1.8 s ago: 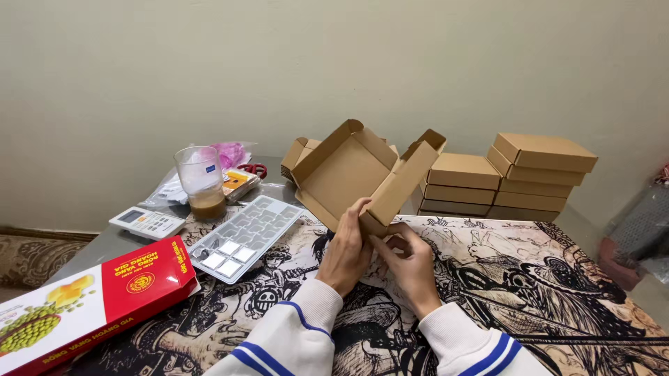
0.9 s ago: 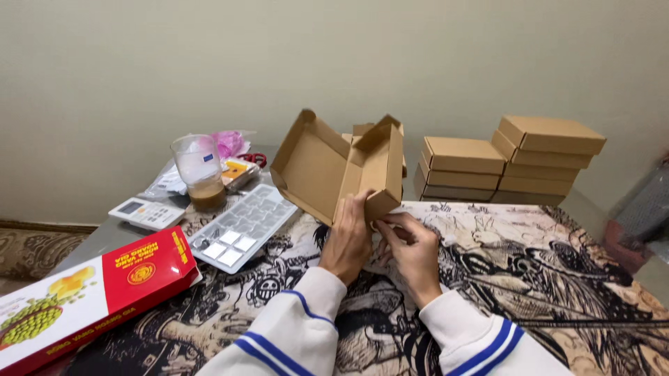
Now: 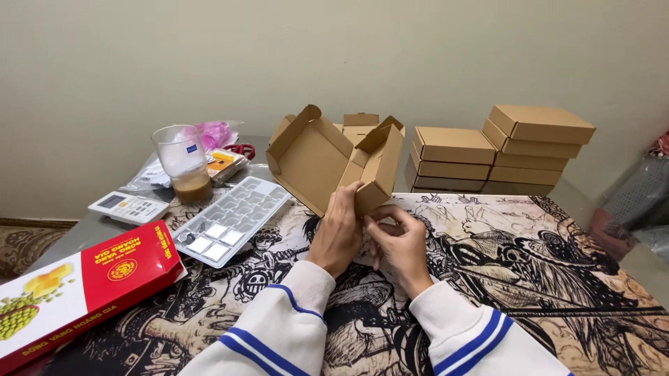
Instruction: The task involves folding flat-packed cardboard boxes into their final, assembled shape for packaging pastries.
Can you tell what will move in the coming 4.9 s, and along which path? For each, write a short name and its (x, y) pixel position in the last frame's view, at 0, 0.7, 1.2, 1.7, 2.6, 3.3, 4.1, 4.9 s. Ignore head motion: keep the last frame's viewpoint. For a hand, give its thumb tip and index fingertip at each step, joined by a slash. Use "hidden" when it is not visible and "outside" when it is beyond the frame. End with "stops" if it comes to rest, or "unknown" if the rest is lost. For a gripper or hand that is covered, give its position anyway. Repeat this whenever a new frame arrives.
brown cardboard mailer box: (343, 165) (341, 164) (392, 169) (386, 169) (403, 171) (406, 170) (397, 165) (404, 163)
left hand: (357, 221)/(364, 183) (357, 221)/(361, 186) (353, 175)/(344, 166) (305, 163)/(316, 158) (368, 196)/(367, 171) (377, 216)/(368, 210) (379, 221)/(381, 197) (366, 222)/(372, 213)
right hand: (366, 222)/(368, 218) (365, 222)/(367, 218) (455, 188)/(420, 190) (434, 204)/(402, 182) (440, 186)/(429, 185) (440, 186)/(434, 183) (414, 201)/(413, 194) (434, 189)/(429, 201)

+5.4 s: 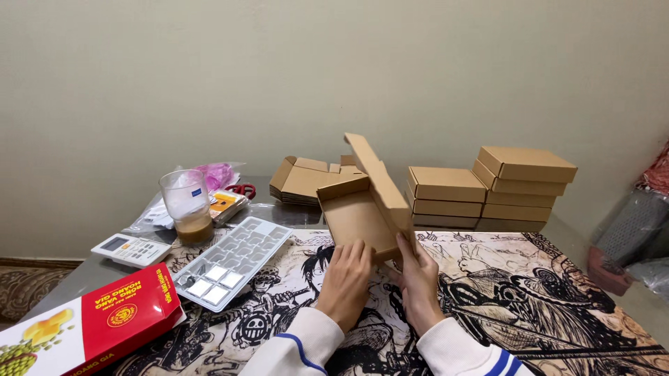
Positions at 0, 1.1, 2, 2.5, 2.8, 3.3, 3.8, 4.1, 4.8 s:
brown cardboard mailer box: (368, 207) (356, 217) (350, 218) (339, 216) (348, 218) (357, 218) (341, 215) (344, 217) (347, 220)
left hand: (348, 275)/(367, 256) (368, 259)/(362, 242) (366, 255)/(354, 233) (362, 258)/(351, 228) (366, 252)/(354, 229) (370, 255)/(363, 235) (362, 262)/(355, 253) (364, 263)/(362, 253) (364, 269)/(364, 254)
right hand: (398, 238)/(397, 232) (371, 253)/(371, 247) (365, 259)/(363, 248) (354, 266)/(354, 242) (362, 260)/(360, 245) (366, 258)/(364, 254) (366, 263)/(364, 256) (368, 263)/(366, 260) (370, 269)/(367, 264)

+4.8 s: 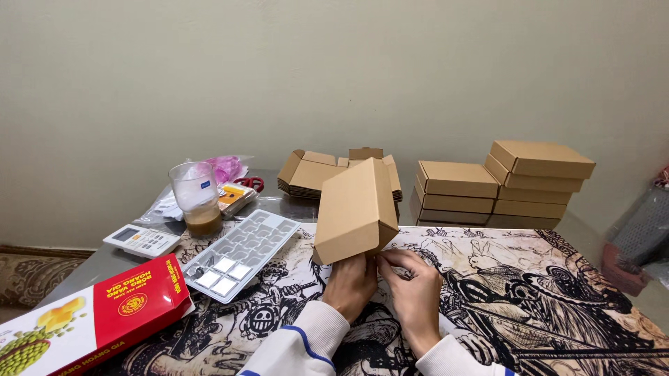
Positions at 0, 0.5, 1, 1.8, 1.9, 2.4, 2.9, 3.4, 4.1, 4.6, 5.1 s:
brown cardboard mailer box: (356, 212) (356, 213) (356, 213) (394, 227) (394, 227) (391, 228) (375, 214) (360, 210) (357, 212) (358, 211) (367, 219)
left hand: (373, 262)/(373, 247) (373, 261)/(370, 249) (375, 260)/(369, 253) (391, 258)/(378, 231) (389, 256)/(379, 229) (386, 258)/(376, 230) (386, 247)/(371, 220) (371, 250)/(368, 235) (372, 257)/(368, 237) (371, 257)/(366, 234) (376, 262)/(375, 237)
right hand: (380, 261)/(377, 257) (379, 260)/(376, 258) (381, 260)/(377, 255) (434, 229)/(432, 225) (435, 230)/(425, 227) (435, 229)/(426, 228) (387, 246)/(389, 240) (372, 254)/(372, 248) (374, 257)/(372, 258) (374, 259)/(373, 257) (370, 261)/(406, 214)

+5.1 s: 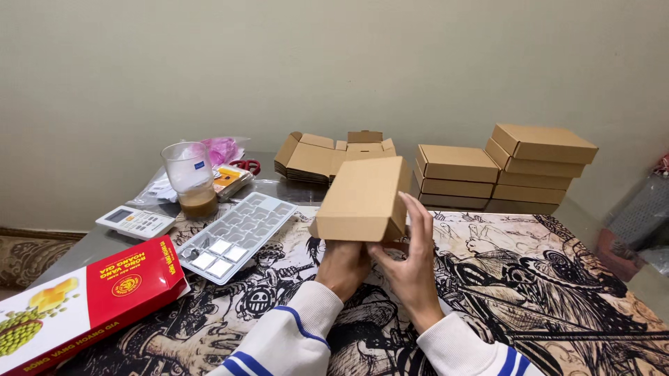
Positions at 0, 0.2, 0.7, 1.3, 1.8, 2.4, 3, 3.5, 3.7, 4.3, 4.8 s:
brown cardboard mailer box: (364, 201) (367, 206) (369, 203) (410, 191) (402, 194) (392, 210) (397, 216) (393, 231) (395, 236) (383, 235) (395, 235)
left hand: (373, 245)/(372, 220) (372, 249)/(375, 223) (368, 256)/(379, 230) (334, 191)/(318, 177) (347, 202)/(351, 191) (336, 195)/(338, 213) (345, 201)/(342, 170) (345, 200)/(339, 209) (343, 204)/(346, 207) (357, 203)/(319, 182) (365, 209)/(344, 184)
right hand: (367, 242)/(405, 196) (377, 237)/(400, 197) (391, 229)/(408, 196) (452, 212)/(436, 211) (462, 216)/(445, 219) (446, 221)/(437, 215) (458, 215)/(452, 208) (449, 205)/(450, 196) (456, 203)/(455, 199) (451, 208)/(445, 200) (458, 206)/(452, 202)

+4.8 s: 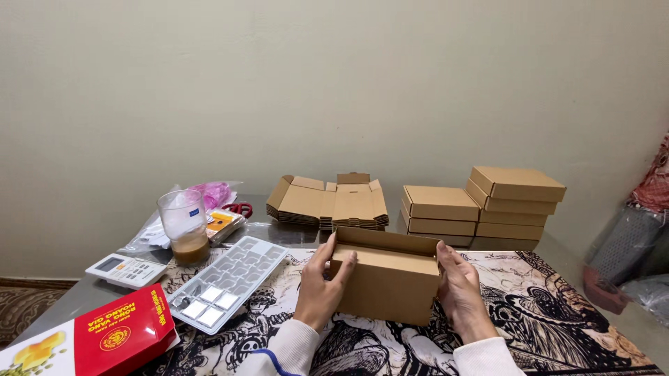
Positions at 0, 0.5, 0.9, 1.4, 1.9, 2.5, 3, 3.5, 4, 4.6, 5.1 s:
brown cardboard mailer box: (385, 277) (382, 272) (383, 274) (369, 277) (358, 248) (336, 155) (346, 172) (357, 172) (387, 171) stops
flat cardboard box blank: (327, 200) (327, 200) (327, 200) (327, 200) (327, 200) (327, 200) (327, 200) (327, 200) (327, 200) (317, 188) (325, 195)
left hand: (354, 255)/(334, 230) (350, 252)/(335, 230) (352, 255)/(340, 229) (333, 246)/(338, 244) (320, 244)/(329, 246) (320, 216)/(313, 180) (324, 208)/(328, 179) (333, 206)/(346, 185) (347, 267)/(347, 235) (363, 269)/(357, 237) (364, 260)/(358, 235)
right hand: (441, 249)/(436, 244) (441, 247)/(438, 242) (439, 246)/(436, 245) (427, 252)/(422, 242) (415, 243)/(410, 244) (386, 219)/(394, 206) (346, 282)/(348, 277) (356, 275)/(357, 270) (398, 264)/(403, 264) (353, 227)/(352, 228) (358, 233)/(358, 232)

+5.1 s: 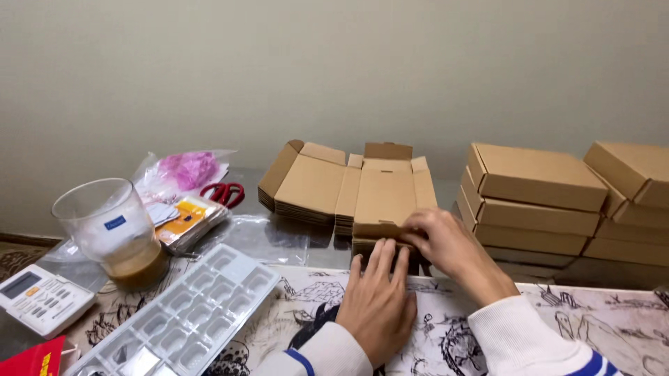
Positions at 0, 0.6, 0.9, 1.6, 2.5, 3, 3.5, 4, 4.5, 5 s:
flat cardboard box blank: (350, 190) (362, 179) (373, 157) (368, 328) outside outside outside hidden hidden hidden
left hand: (413, 296)/(405, 248) (423, 301)/(410, 255) (427, 302)/(413, 260) (340, 295)/(342, 302) (298, 321)/(308, 317) outside (351, 361)/(338, 361) outside (378, 373)/outside outside
right hand: (403, 239)/(402, 235) (424, 206)/(411, 206) (444, 175)/(432, 174) outside/(415, 364) outside outside outside outside outside (566, 375)/outside

